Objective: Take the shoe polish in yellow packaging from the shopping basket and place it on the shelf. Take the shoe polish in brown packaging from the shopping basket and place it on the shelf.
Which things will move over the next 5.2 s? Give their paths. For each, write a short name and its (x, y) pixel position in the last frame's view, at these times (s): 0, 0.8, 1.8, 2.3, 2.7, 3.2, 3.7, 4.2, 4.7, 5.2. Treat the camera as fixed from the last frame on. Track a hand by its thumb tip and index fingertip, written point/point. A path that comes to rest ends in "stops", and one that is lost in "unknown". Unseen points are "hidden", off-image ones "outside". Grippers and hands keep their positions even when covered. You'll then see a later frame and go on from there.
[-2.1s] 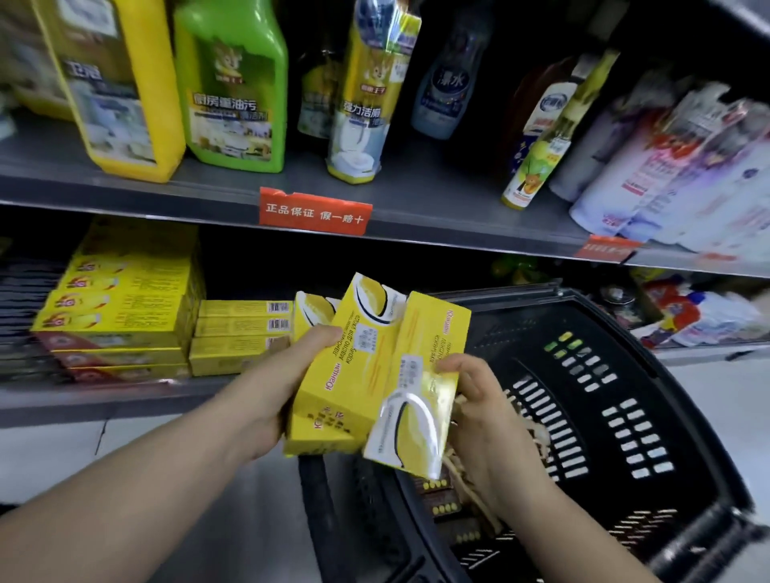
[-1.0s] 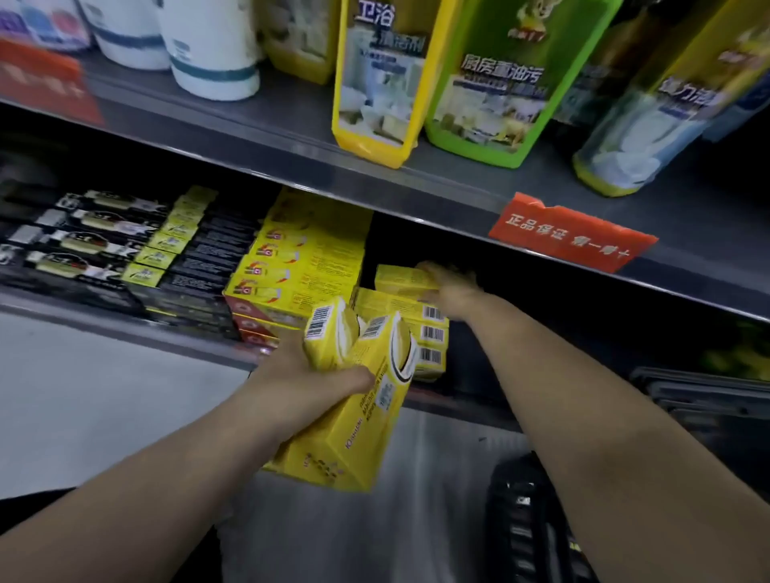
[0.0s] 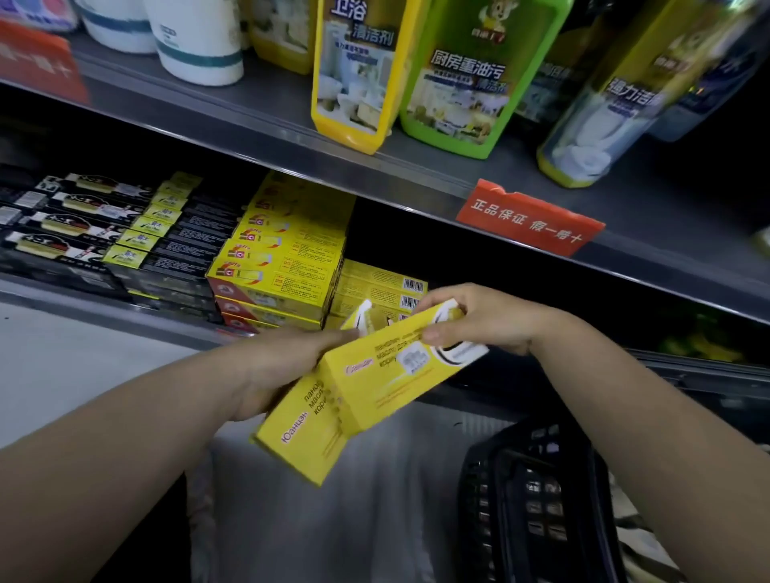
yellow shoe polish box: (399, 367) (396, 259) (389, 261) stops
yellow shoe polish box: (315, 409) (331, 350) (387, 361) (412, 245) (384, 251) (380, 250) (389, 247) stops
brown shoe polish box: hidden hidden hidden hidden hidden hidden hidden hidden (631, 494) (641, 525)
left hand: (373, 337)/(371, 360) (348, 307)/(332, 318) (404, 339)/(381, 308) (379, 327)/(378, 307) (374, 319)/(379, 310) (411, 325)/(415, 316) (649, 480)/(660, 453) (680, 530)/(658, 514) (655, 467)/(651, 465) (672, 482)/(677, 469)
right hand: (413, 346)/(406, 318) (417, 257)/(418, 238) (389, 357)/(397, 328) (423, 246)/(434, 224) (399, 248)/(397, 239) (403, 274)/(404, 265) (633, 418)/(616, 402) (559, 507)/(546, 477) (524, 482)/(522, 440) (593, 493)/(579, 457)

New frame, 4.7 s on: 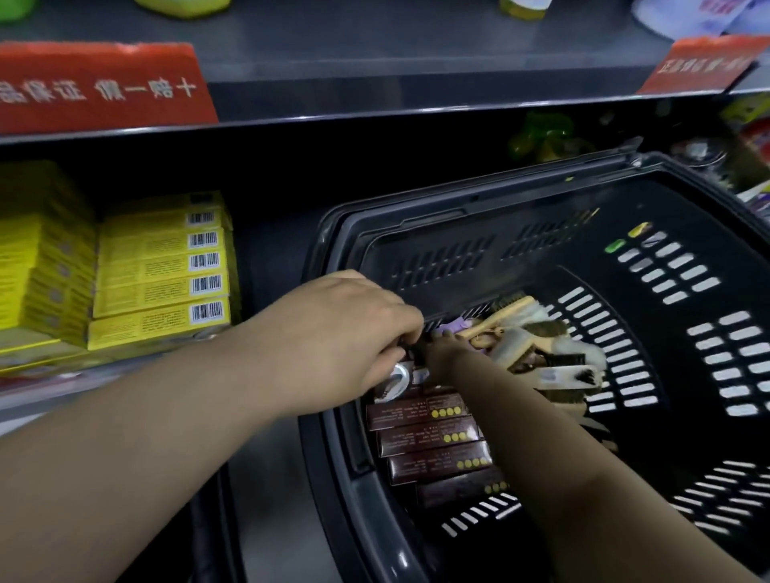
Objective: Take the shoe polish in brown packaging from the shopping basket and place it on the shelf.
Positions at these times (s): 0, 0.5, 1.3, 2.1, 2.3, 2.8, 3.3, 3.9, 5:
brown shoe polish box: (409, 379) (443, 401) (523, 399) (446, 332) (438, 350) (419, 345) hidden hidden hidden
brown shoe polish box: (417, 411) (417, 411) (417, 411) (417, 411) (411, 420) (584, 368) (478, 388) (325, 321) hidden
brown shoe polish box: (428, 436) (428, 436) (428, 436) (428, 436) (428, 436) (428, 436) (428, 436) (424, 442) (82, 296)
left hand: (423, 338)/(431, 334) (450, 343)/(462, 324) (485, 325)/(447, 230) (443, 272)/(410, 262) (449, 280)/(416, 265) (440, 257)/(407, 241) (491, 329)/(451, 295) (384, 282)/(363, 239) (108, 275)/(118, 290)
right hand: (420, 381)/(413, 340) (460, 367)/(446, 337) (507, 294)/(492, 273) (440, 429)/(418, 383) (444, 413)/(432, 389) (584, 297)/(593, 237) (499, 298)/(545, 198) (457, 438)/(447, 420) (216, 243)/(281, 171)

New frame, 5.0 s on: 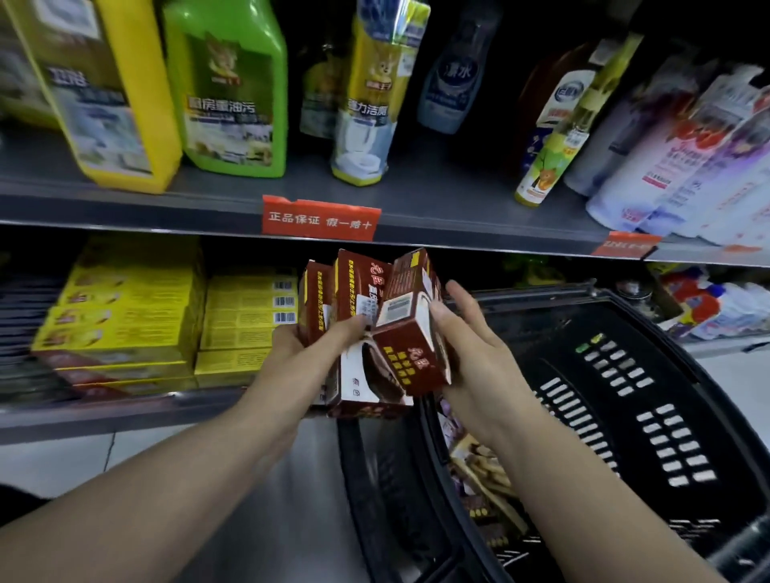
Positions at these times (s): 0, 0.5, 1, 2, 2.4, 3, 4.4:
brown shoe polish box: (316, 325) (256, 337) (212, 346) (219, 325) (245, 325) (241, 324) (335, 312)
brown shoe polish box: (365, 337) (301, 340) (260, 343) (260, 332) (301, 314) (339, 328) (340, 333)
brown shoe polish box: (411, 322) (432, 316) (359, 326) (336, 350) stops
right hand: (430, 309)/(432, 279) (433, 307)/(414, 300) (359, 328)/(363, 316) (338, 352)/(327, 325) (296, 295)/(290, 310) (332, 355)/(332, 316) (338, 322)/(328, 304)

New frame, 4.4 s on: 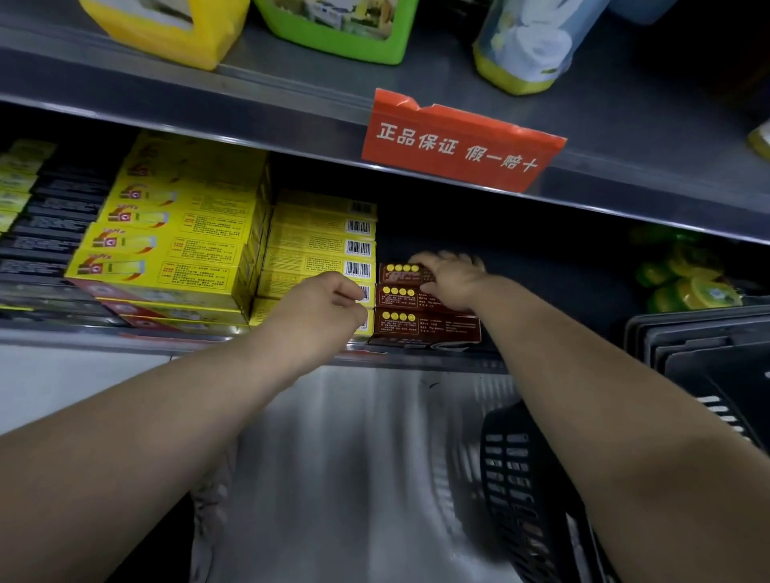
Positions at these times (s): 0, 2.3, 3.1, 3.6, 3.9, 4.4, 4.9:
brown shoe polish box: hidden outside outside (725, 415) (688, 398) (477, 356) (357, 307)
brown shoe polish box: hidden outside (568, 571) (753, 468) outside (540, 342) (434, 239)
left hand: (361, 301)/(367, 289) outside outside/(726, 386) (720, 382)/(674, 362) (697, 367)/(653, 361) (507, 275)/(520, 330) (350, 280)/(339, 282)
right hand: (421, 284)/(410, 258) outside (581, 539)/(585, 524) (760, 435)/(755, 424) outside (544, 323)/(522, 318) (445, 241)/(436, 216)

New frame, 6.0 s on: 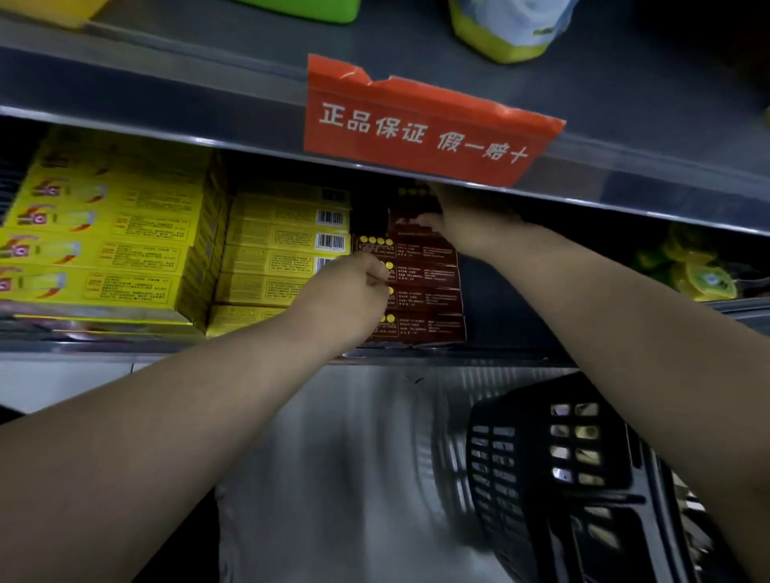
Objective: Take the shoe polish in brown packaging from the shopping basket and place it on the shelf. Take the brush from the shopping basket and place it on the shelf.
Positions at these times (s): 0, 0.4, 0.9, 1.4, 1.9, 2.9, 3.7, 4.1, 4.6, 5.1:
brown shoe polish box: (421, 207) (396, 225) (403, 226) stops
wooden brush with tan and white bristles: hidden hidden hidden hidden hidden (714, 429) (715, 450) (705, 434) (694, 446) (711, 445)
wooden brush with black bristles: hidden hidden hidden hidden hidden outside (607, 466) (664, 485) (683, 465) (670, 458)
left hand: (379, 276)/(390, 268) (392, 278)/(398, 272) (423, 286)/(430, 281) (697, 434)/(691, 401) outside/(766, 498) (720, 477)/(713, 458) (717, 440)/(734, 479) (699, 439)/(715, 459) (706, 502)/(700, 474) (730, 510)/(726, 492)
right hand: (413, 209)/(417, 190) (381, 230)/(377, 203) (435, 268)/(431, 267) (679, 334)/(666, 315) (672, 481)/(658, 476) (768, 417)/(708, 410) (660, 502)/(648, 460) (751, 499)/(718, 472) (762, 463)/(735, 428) (723, 446)/(710, 415)

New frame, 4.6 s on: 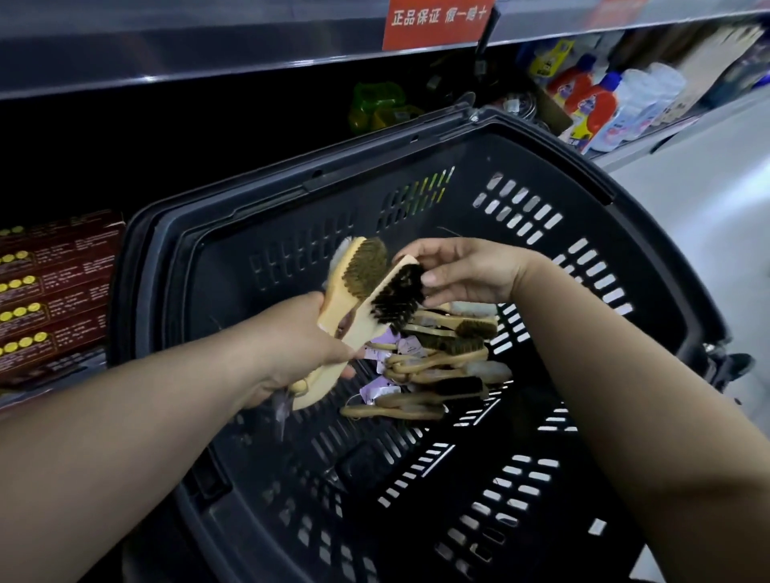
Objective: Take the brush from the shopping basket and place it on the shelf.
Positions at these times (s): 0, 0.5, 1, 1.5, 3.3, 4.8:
wooden brush with tan and white bristles: (339, 307) (333, 300) (328, 290) (322, 287) (327, 275) (323, 277)
wooden brush with black bristles: (365, 327) (372, 324) (358, 316) (360, 298) (365, 281) (361, 276)
wooden brush with tan and white bristles: (439, 358) (439, 358) (421, 365) (415, 348) (367, 288) (329, 287)
wooden brush with fluffy white head: (457, 309) (457, 309) (457, 309) hidden (435, 326) (389, 342)
wooden brush with black bristles: (433, 393) (433, 393) (433, 393) (433, 393) (433, 393) (403, 410)
left hand: (362, 353)/(359, 329) (365, 350)/(366, 335) (349, 331)/(354, 309) (346, 336)/(354, 321) (370, 337)/(367, 331) (377, 352)/(372, 311)
right hand: (422, 290)/(396, 270) (433, 288)/(408, 267) (434, 376)/(430, 355) (411, 332)/(416, 335) (476, 339)/(446, 310) (406, 411)/(389, 377)

